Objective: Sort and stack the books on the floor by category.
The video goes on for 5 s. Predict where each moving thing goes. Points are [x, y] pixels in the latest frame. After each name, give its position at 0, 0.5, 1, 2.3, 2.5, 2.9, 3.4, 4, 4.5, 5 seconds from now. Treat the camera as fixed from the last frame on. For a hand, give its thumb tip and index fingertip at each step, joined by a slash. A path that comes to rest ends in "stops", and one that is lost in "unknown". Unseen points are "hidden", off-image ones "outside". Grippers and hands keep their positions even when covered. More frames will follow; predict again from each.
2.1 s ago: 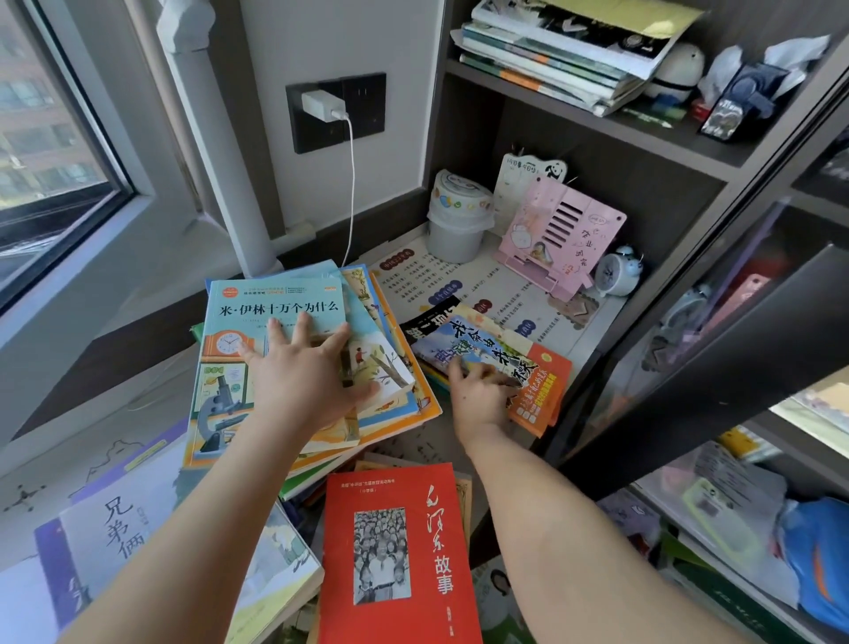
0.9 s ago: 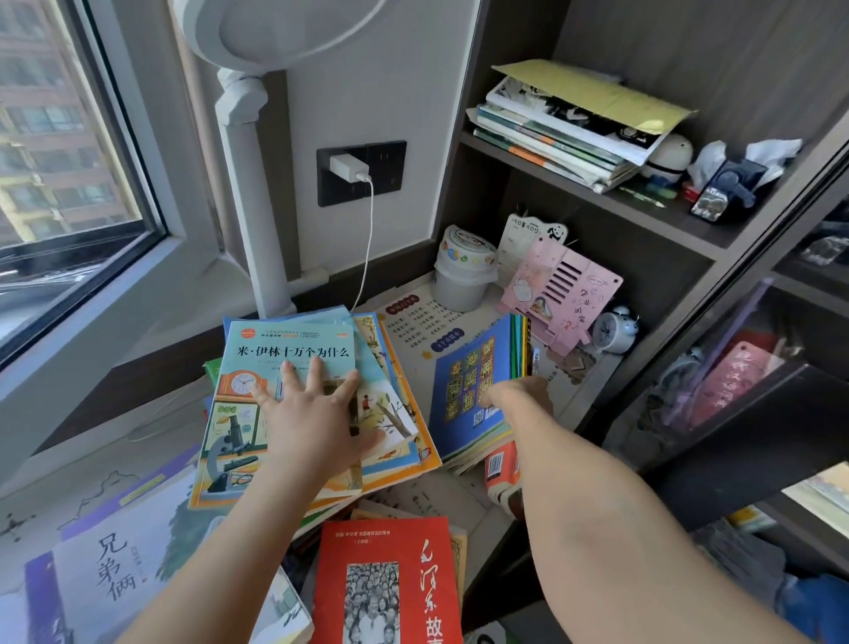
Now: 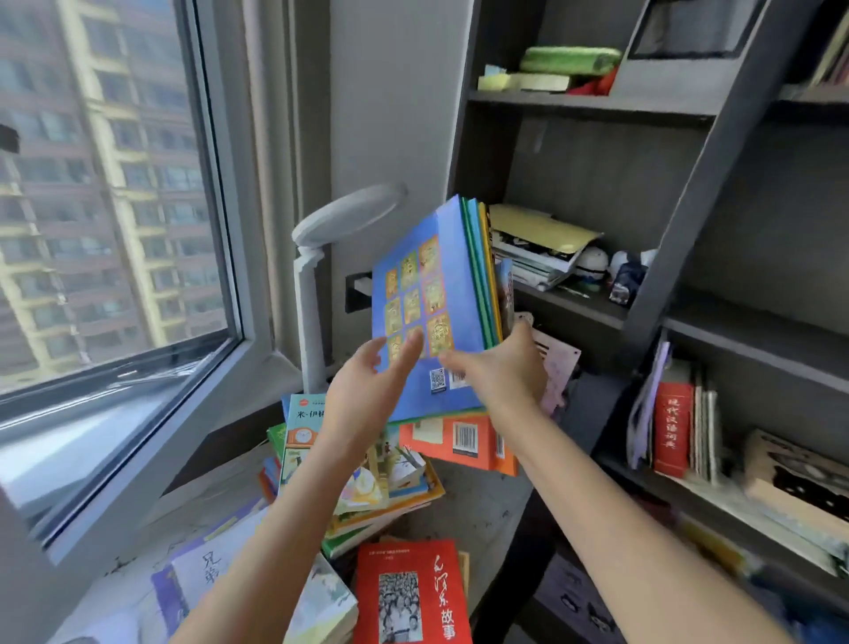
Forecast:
book bundle with duck cover: [462, 440] outside outside outside outside outside outside outside outside outside
yellow National Treasure book set: [431, 308] outside hidden outside outside outside outside outside outside outside
left hand: [425, 327]/[401, 335] [568, 610]/outside outside outside outside outside outside outside outside outside
right hand: [440, 347]/[490, 329] outside/[578, 623] unknown

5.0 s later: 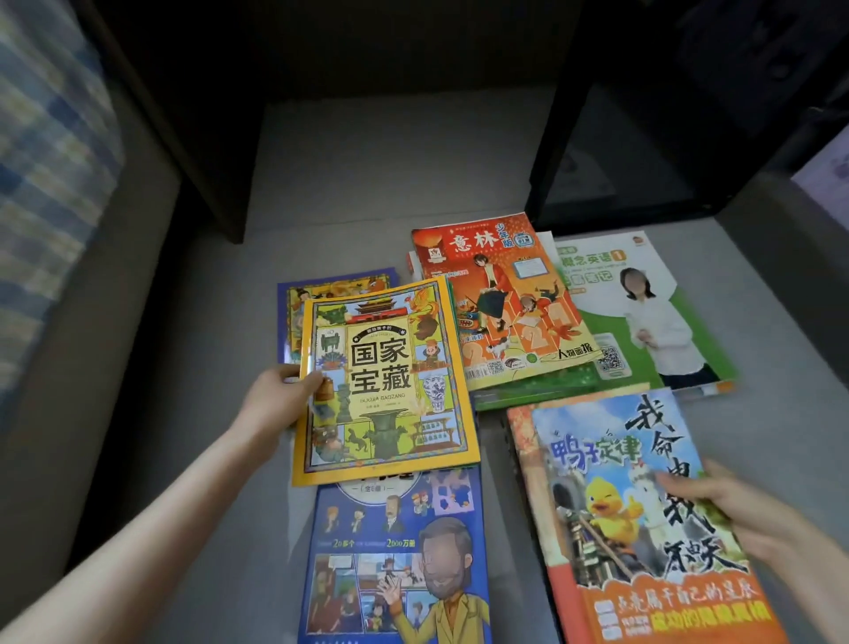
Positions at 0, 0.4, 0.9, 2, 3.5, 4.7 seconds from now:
book bundle with duck cover: [637, 524] [575, 518] [556, 489] stops
yellow National Treasure book set: [385, 378] [382, 379] [405, 376] [424, 371] [357, 339] [365, 353]
left hand: [322, 371]/[321, 374] [298, 372]/[312, 367] [321, 350]/[323, 372] [380, 381]/[349, 335] [311, 323]/[278, 323] unknown
right hand: [637, 486]/[638, 463] [591, 470]/[597, 468] [447, 395]/[468, 385] [459, 411]/[487, 362] [385, 273]/[376, 265] unknown

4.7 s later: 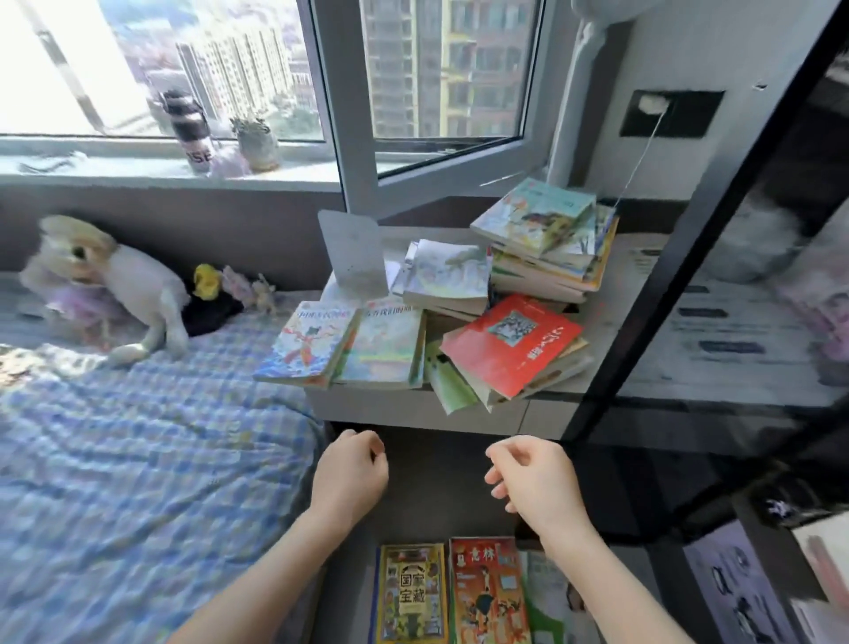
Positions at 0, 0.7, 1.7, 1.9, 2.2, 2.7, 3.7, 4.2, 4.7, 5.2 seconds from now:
blue Chinese mythology book: [308, 341] [304, 326] [288, 339] [290, 399] [323, 425] [276, 332] [279, 427] [352, 556] [395, 633] outside
green books with volcano cover: [382, 343] [377, 335] [395, 367] [385, 416] [400, 449] [326, 380] [337, 458] outside outside outside
red book with photo cover: [512, 343] [512, 343] [512, 343] [512, 343] [512, 343] [509, 342] [548, 496] outside outside outside
tan paperback book: hidden hidden hidden hidden hidden hidden [476, 491] outside outside outside
left hand: [379, 442]/[384, 444] [298, 355]/[281, 357] [282, 362]/[281, 359] [320, 375]/[337, 422] [394, 444]/[393, 452] [316, 378]/[314, 373] [328, 463]/[319, 441] outside outside outside
right hand: [495, 449]/[483, 459] [394, 355]/[428, 368] [418, 392]/[408, 411] [416, 445]/[409, 454] [435, 473]/[449, 510] [500, 344]/[500, 372] [562, 520]/[553, 523] outside outside outside

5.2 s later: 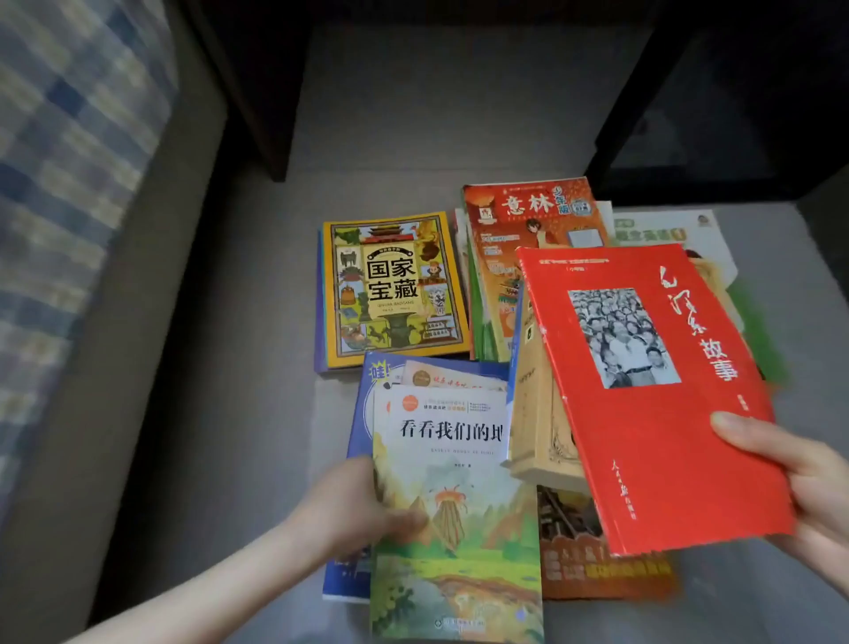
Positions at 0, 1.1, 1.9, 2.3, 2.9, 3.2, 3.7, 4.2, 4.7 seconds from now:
green books with volcano cover: [454, 511] [451, 599] [451, 599] [451, 599] [451, 599] [451, 599] [451, 599] [451, 599] [451, 516]
red book with photo cover: [650, 392] [533, 469] [459, 502] [688, 497] [819, 525] [737, 494] [743, 515] stops
tan paperback book: [544, 405] [426, 483] [534, 575] [636, 628] [848, 640] hidden hidden hidden hidden
yellow and white Straw House book: hidden hidden hidden [493, 630] [465, 456] [456, 445] [470, 449] [505, 460] [584, 457]
left hand: [427, 512]/[393, 504] [393, 411]/[374, 395] [440, 434]/[420, 389] [636, 378]/[639, 348] [472, 353]/[467, 348] [414, 396]/[382, 374] [412, 411]/[398, 395] [401, 438]/[422, 404] [390, 463]/[379, 441]
right hand: [714, 427]/[677, 421] [576, 451]/[581, 437] [499, 480]/[501, 469] [686, 431]/[635, 373] [814, 505]/[791, 464] [747, 488]/[733, 467] [522, 425]/[540, 430] [545, 462]/[534, 443] [640, 455]/[586, 430]

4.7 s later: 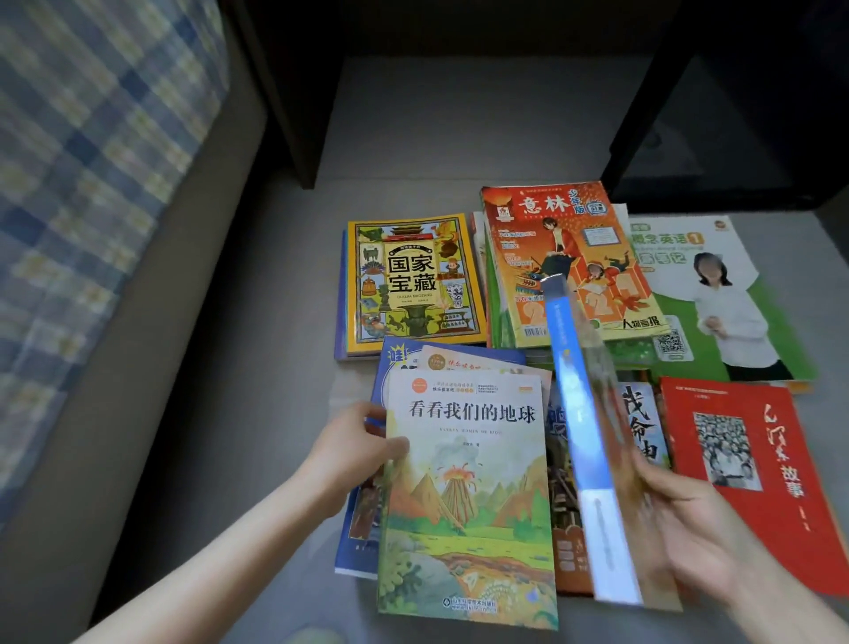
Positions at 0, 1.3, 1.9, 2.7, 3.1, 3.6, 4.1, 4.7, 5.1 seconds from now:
blue Chinese mythology book: [464, 359] [446, 315] [290, 451] [358, 468] [260, 401] [5, 98] [279, 153] [578, 140] [620, 144]
green books with volcano cover: [467, 494] [445, 473] [391, 408] [437, 437] [352, 356] [116, 188] [375, 279] [647, 264] [681, 279]
yellow and white Straw House book: [604, 445] [557, 449] [663, 441] [586, 410] [613, 370] [412, 337] [591, 421] [761, 473] [841, 381]
left hand: [406, 440]/[396, 420] [473, 413]/[467, 395] [364, 350]/[366, 346] [431, 378]/[428, 366] [319, 314]/[303, 294] [183, 182]/[96, 146] [381, 259]/[322, 203] [619, 228]/[590, 184] [645, 246]/[619, 212]
right hand: [662, 441]/[606, 417] [593, 444]/[570, 431] [716, 426]/[685, 404] [623, 392]/[594, 373] [641, 329]/[624, 321] [424, 310]/[434, 302] [620, 374]/[607, 367] [826, 454]/[791, 443] outside

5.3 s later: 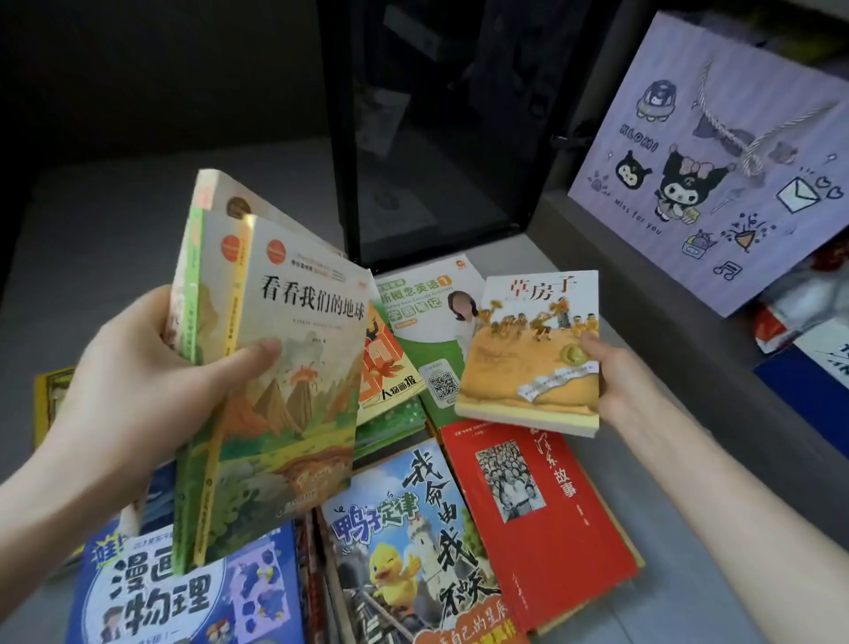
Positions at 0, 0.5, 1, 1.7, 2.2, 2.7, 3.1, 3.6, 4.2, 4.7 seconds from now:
blue Chinese mythology book: [199, 239] [230, 292] [236, 317] [263, 492] [300, 468] [259, 447] [139, 497] hidden hidden hidden
green books with volcano cover: [281, 385] [324, 399] [342, 418] [414, 478] [458, 486] [377, 440] [157, 623] outside outside outside
yellow and white Straw House book: [533, 352] [681, 457] [628, 472] [639, 483] [639, 483] [639, 483] [639, 483] [639, 483] hidden hidden
left hand: [288, 342]/[251, 309] [323, 358]/[284, 331] [331, 381]/[304, 332] [321, 441]/[334, 411] [286, 382]/[327, 418] [334, 443]/[328, 396] outside/[69, 600] outside outside outside
right hand: [570, 336]/[557, 339] [703, 421]/[684, 414] [642, 414]/[645, 405] [441, 455]/[439, 443] [509, 511]/[469, 465] [415, 451]/[423, 376] outside/[260, 559] outside/[118, 632] outside outside

